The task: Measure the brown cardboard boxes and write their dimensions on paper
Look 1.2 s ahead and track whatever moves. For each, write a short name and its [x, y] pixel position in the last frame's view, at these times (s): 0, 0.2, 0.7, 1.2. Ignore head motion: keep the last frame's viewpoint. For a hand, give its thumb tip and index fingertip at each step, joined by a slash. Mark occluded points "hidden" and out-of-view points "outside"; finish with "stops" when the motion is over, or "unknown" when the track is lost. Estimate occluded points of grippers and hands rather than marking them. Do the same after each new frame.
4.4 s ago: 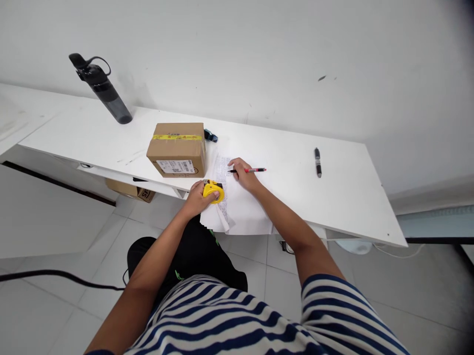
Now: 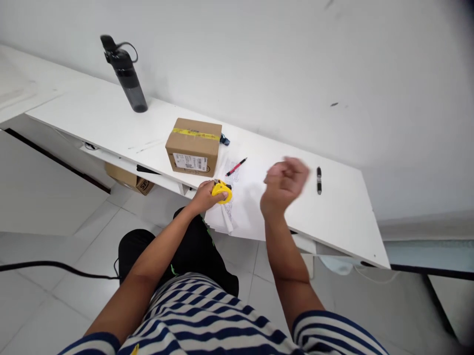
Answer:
yellow tape measure: [222, 192] [213, 192] [197, 120] [171, 130]
left hand: [226, 194]/[220, 191] [219, 193]/[217, 182] [175, 136]/[164, 130] [176, 144]/[169, 132]

